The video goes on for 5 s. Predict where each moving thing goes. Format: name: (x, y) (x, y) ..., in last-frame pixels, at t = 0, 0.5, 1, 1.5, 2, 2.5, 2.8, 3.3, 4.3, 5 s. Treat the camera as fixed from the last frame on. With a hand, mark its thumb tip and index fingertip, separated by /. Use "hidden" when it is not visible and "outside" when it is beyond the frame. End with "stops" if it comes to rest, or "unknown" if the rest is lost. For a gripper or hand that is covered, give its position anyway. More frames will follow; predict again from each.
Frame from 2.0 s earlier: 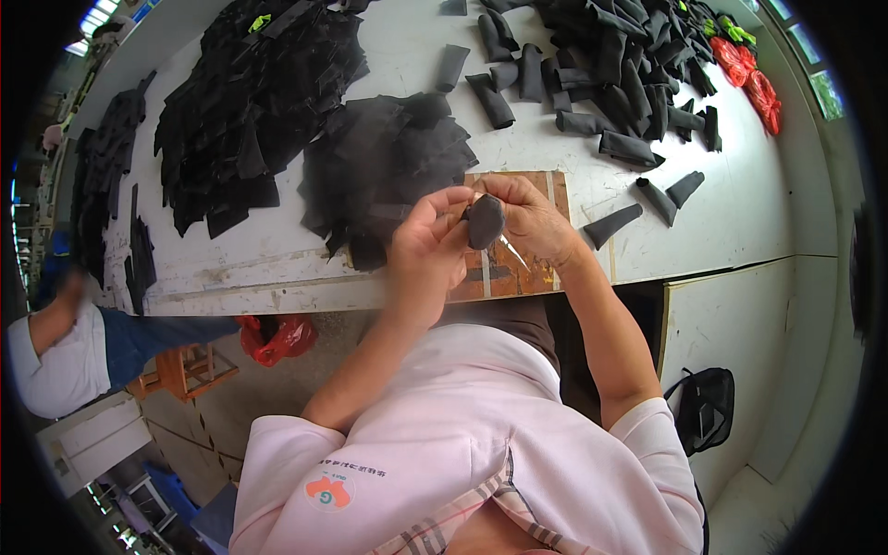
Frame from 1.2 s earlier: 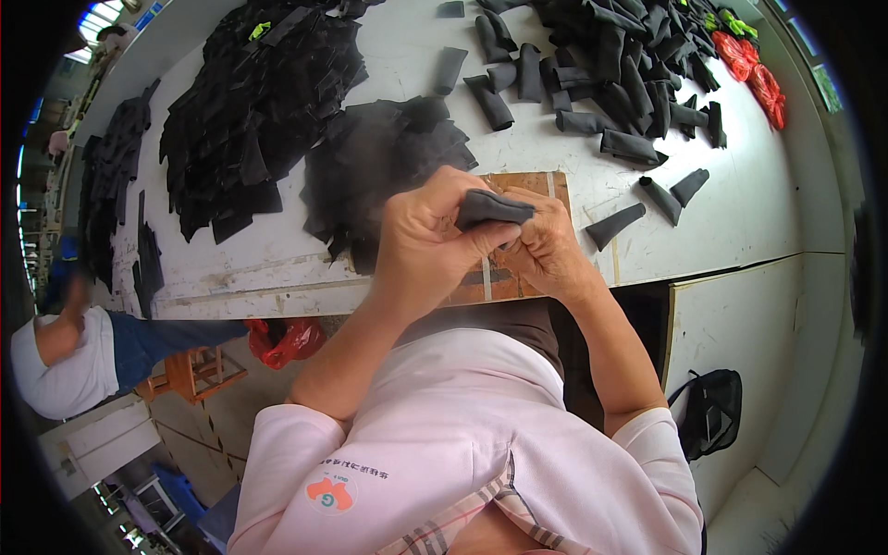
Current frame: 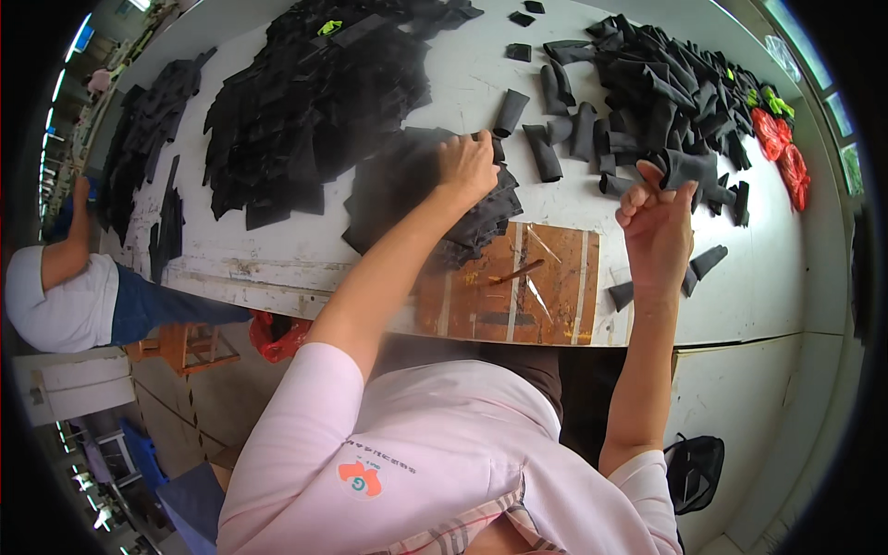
black fabric sleeve piece: hidden (453, 195) (484, 314) (529, 316) (515, 312) (517, 311) (508, 292) (502, 310) (532, 335) (553, 276)
left hand: (490, 162)/(483, 145) (438, 194)/(451, 185) (451, 284)/(461, 285) (497, 318)/(501, 314) (489, 309)/(498, 313) (509, 320)/(506, 317) (494, 302)/(493, 296) (491, 309)/(493, 299) (499, 290)/(541, 256) (530, 267)/(552, 218)
right hand: (685, 190)/(638, 191) (510, 304)/(503, 316) (489, 317)/(508, 296) (518, 321)/(531, 316) (528, 322)/(529, 302) (499, 352)/(524, 309) (516, 309)/(515, 299) (512, 315)/(511, 320) (573, 285)/(573, 289) (562, 234)/(552, 254)

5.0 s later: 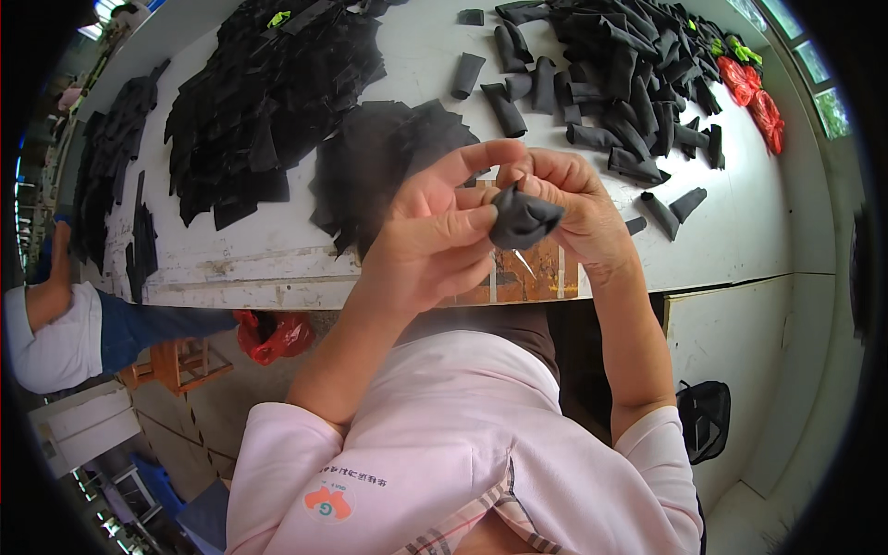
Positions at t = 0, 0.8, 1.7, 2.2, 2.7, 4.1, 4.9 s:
black fabric sleeve piece: (522, 219) (484, 217) (479, 214) (476, 208) (511, 204) hidden hidden
left hand: (493, 210)/(512, 159) (458, 204)/(472, 179) (473, 212)/(472, 176) (467, 214)/(473, 203) (526, 223)/(519, 208) (402, 209)/(389, 188) (399, 252)/(406, 239)
right hand: (524, 173)/(518, 198) (503, 191)/(503, 220) (501, 197)/(495, 225) (480, 240)/(503, 223) (498, 233)/(502, 230) (527, 215)/(508, 240) (444, 226)/(426, 234)

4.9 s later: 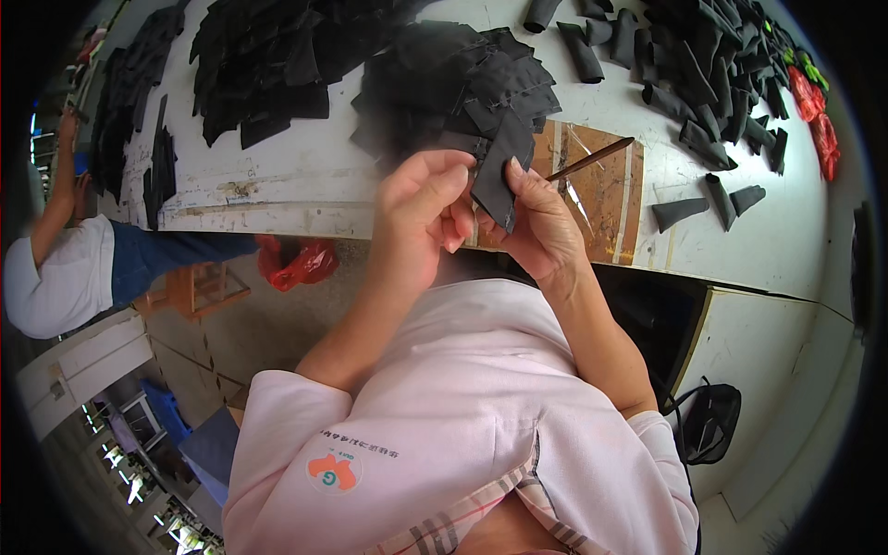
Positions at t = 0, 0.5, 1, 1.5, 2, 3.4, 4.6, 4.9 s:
black fabric sleeve piece: (501, 173) (507, 170) (490, 179) (500, 183) (562, 221) (552, 142) (569, 155) (713, 41)
left hand: (463, 181)/(470, 168) (484, 196)/(484, 184) (480, 192)/(480, 182) (478, 196)/(478, 170) (550, 206)/(556, 184) (546, 143)/(558, 134) (539, 119)/(553, 121) (473, 118)/(474, 94)
right hand: (514, 161)/(491, 167) (524, 153)/(505, 164) (506, 201)/(507, 192) (510, 200)/(505, 203) (588, 194)/(585, 207) (552, 201)/(577, 171) (568, 183)/(582, 185) (699, 62)/(666, 57)

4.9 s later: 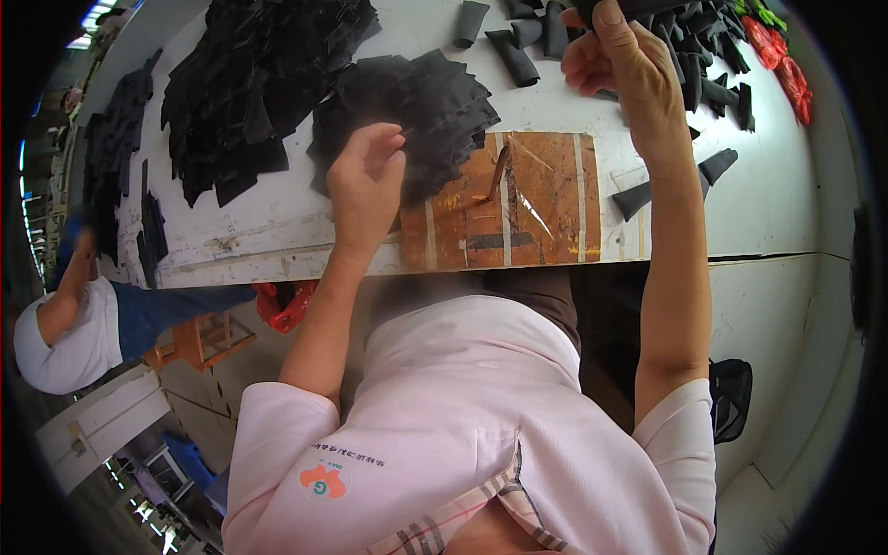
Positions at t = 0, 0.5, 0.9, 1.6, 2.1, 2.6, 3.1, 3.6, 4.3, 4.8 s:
black fabric sleeve piece: hidden hidden hidden (417, 174) (418, 176) (414, 186) (435, 226) (467, 216) (496, 231) (489, 160)
left hand: (403, 153)/(401, 130) (407, 147)/(404, 137) (408, 175)/(397, 177) (393, 212)/(388, 198) (422, 226)/(404, 214) (401, 209)/(399, 207) (415, 227)/(400, 211) (447, 232)/(445, 202) (481, 216)/(483, 205) (452, 147)/(491, 132)
right hand: (592, 37)/(571, 43) (498, 222)/(499, 229) (434, 215)/(434, 232) (421, 185)/(421, 204) (427, 176)/(416, 201) (427, 209)/(447, 219) (452, 228)/(448, 213) (480, 229)/(479, 241) (510, 217)/(520, 231) (511, 137)/(505, 172)

